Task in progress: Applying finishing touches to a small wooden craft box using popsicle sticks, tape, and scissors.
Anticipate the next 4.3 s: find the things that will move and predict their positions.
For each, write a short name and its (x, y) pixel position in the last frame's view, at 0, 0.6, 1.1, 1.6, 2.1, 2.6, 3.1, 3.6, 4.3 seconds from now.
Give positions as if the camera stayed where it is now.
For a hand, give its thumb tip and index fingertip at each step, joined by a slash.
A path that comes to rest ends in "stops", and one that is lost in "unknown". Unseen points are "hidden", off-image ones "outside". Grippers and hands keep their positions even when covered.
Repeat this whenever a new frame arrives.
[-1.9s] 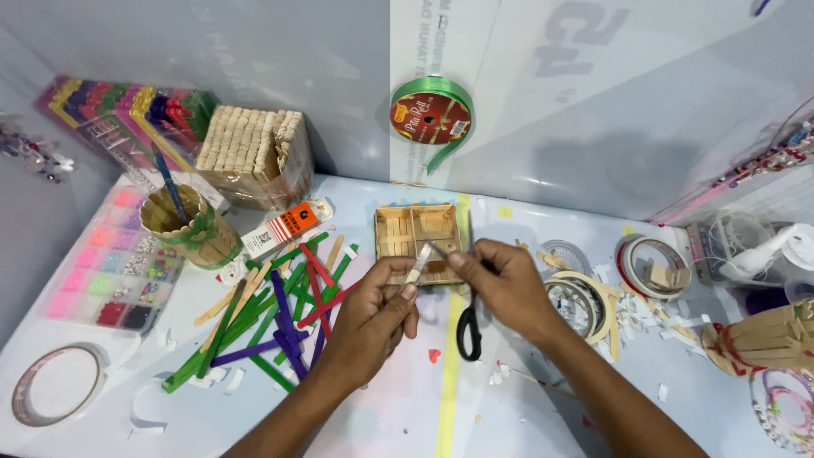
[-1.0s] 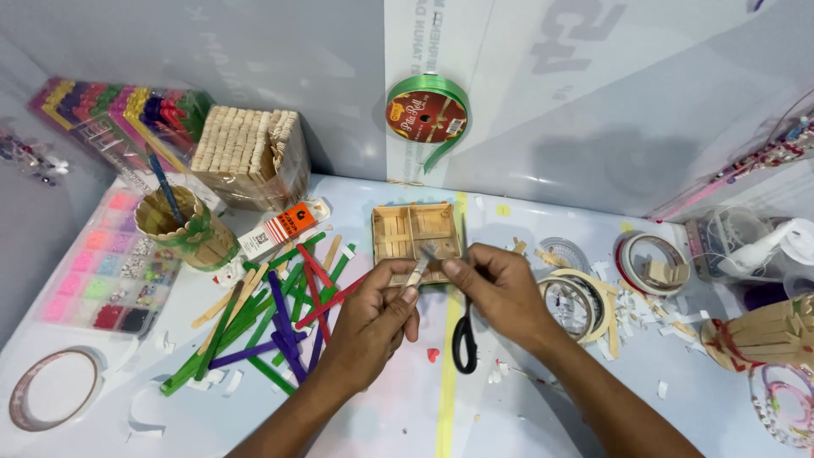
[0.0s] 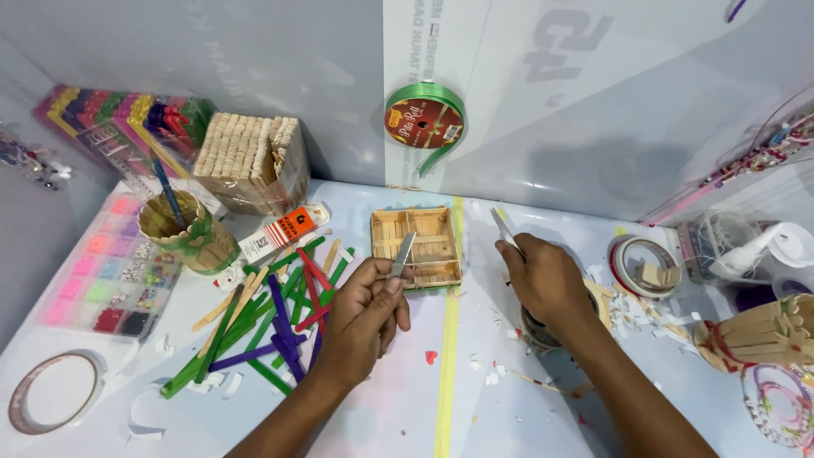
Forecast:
black-handled scissors: (516, 252) (515, 261) (513, 273) stops
yellow craft knife: (390, 281) (405, 295) (406, 319) (410, 320) (397, 303) (456, 307) (513, 268) (514, 290) (484, 309)
left hand: (396, 280)/(413, 279) (406, 294)/(426, 295) (416, 302)/(433, 311) (420, 304)/(437, 315) (401, 291)/(420, 291) (412, 292)/(437, 272) (430, 364)/(435, 353) (441, 359)/(440, 354) (442, 321)/(442, 314)
right hand: (505, 243)/(529, 272) (444, 270)/(433, 243) (437, 274)/(422, 267) (440, 279)/(427, 270) (452, 262)/(427, 273) (446, 329)/(432, 325) (514, 283)/(502, 274) (517, 290)/(499, 299) (471, 316)/(456, 304)

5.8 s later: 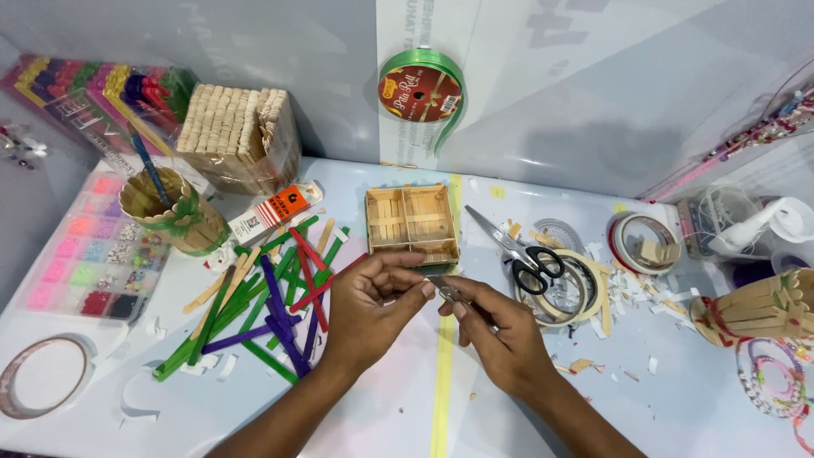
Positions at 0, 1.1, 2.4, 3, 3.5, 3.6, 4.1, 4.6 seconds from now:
yellow craft knife: (473, 313) (475, 318) (487, 312) (494, 300) (476, 314) (476, 314) (485, 309) (495, 311)
small white piece of tape: (435, 288) (439, 284) (452, 288) (448, 289) (438, 280) (438, 281) (440, 287) (442, 294)
left hand: (431, 287)/(424, 259) (434, 284)/(435, 277) (447, 293)/(448, 284) (444, 294)/(452, 297) (435, 288)/(442, 280) (436, 289)/(444, 283) (438, 291)/(443, 289) (434, 291)/(444, 299)
right hand: (458, 308)/(443, 277) (458, 309)/(445, 279) (456, 296)/(455, 296) (477, 288)/(452, 287) (454, 308)/(446, 272) (454, 310)/(447, 273) (466, 302)/(455, 272) (473, 304)/(460, 294)

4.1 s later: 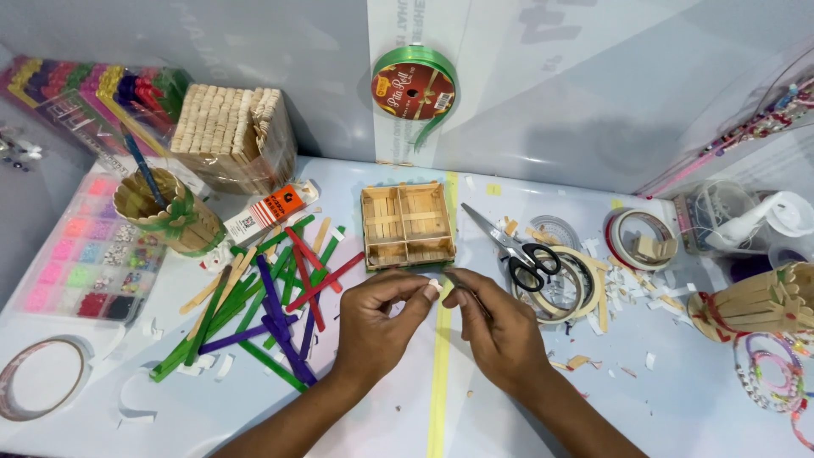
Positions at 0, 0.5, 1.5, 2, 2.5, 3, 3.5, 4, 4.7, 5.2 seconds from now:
yellow craft knife: (481, 307) (490, 309) (505, 317) (506, 317) (506, 314) (509, 312) (506, 311) (506, 312) (505, 309) (504, 317)
small white piece of tape: (435, 285) (437, 292) (446, 309) stops
left hand: (433, 289)/(439, 288) (429, 290)/(439, 297) (438, 304)/(445, 316) stops
right hand: (461, 300)/(450, 271) (468, 302)/(455, 292) (464, 317)/(462, 316) (464, 317)/(462, 313) (469, 313)/(462, 307) (470, 313)/(468, 305) (471, 316)/(467, 316) (466, 320)/(461, 314) (465, 317)/(461, 308) (469, 311)/(472, 303)

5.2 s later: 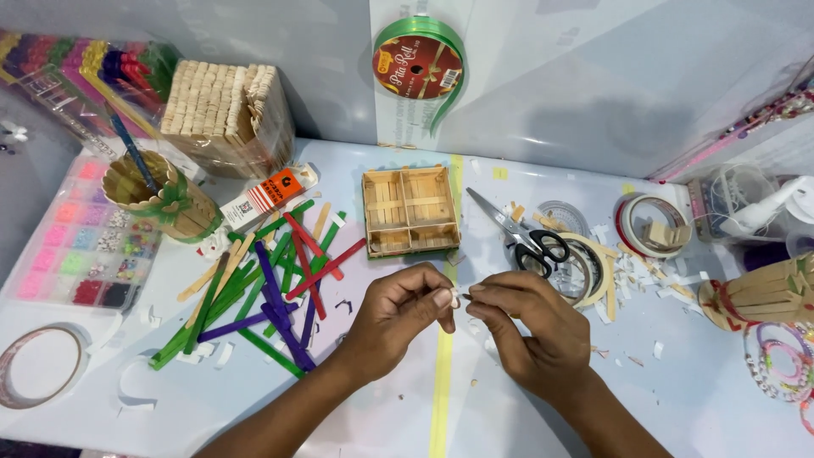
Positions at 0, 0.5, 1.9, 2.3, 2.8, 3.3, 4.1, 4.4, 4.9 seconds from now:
right hand: (475, 302)/(478, 295) (470, 300)/(472, 291) (474, 309)/(473, 295) (475, 305)/(473, 298) (480, 307)/(472, 303) (481, 302)/(490, 295) (478, 301)/(476, 290) (470, 305)/(467, 297) (464, 308)/(459, 296)

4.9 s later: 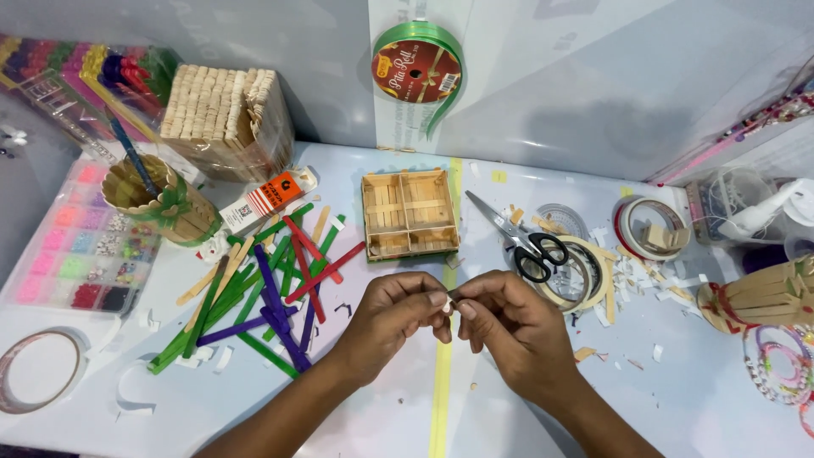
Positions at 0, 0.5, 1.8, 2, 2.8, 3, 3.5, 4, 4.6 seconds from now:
small white piece of tape: (448, 304) (449, 304) (448, 301) (451, 288) (457, 291) (455, 291) (457, 291) (452, 291) (449, 288)
left hand: (442, 296)/(452, 312) (444, 296)/(454, 311) (442, 293)/(452, 306) (444, 290)/(450, 296) (450, 293)/(457, 293) (451, 295)/(457, 300) (449, 293)/(455, 300) (446, 290)/(447, 293) (446, 288)/(451, 289)
right hand: (464, 310)/(459, 298) (462, 310)/(460, 298) (466, 310)/(464, 298) (489, 281)/(479, 278) (469, 289)/(463, 297) (462, 296)/(464, 300) (463, 296)/(460, 297) (459, 297)/(459, 305) (458, 295)/(454, 303)

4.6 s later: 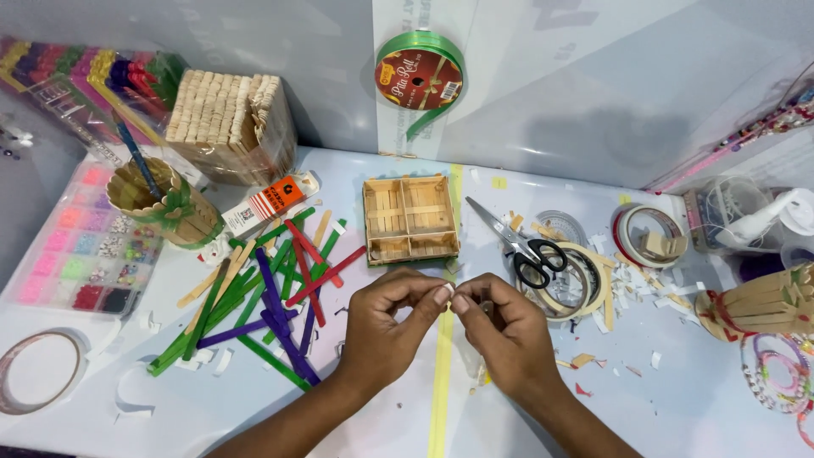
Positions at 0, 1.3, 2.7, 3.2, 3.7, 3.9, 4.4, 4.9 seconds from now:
right hand: (458, 300)/(455, 308) (458, 307)/(461, 280) stops

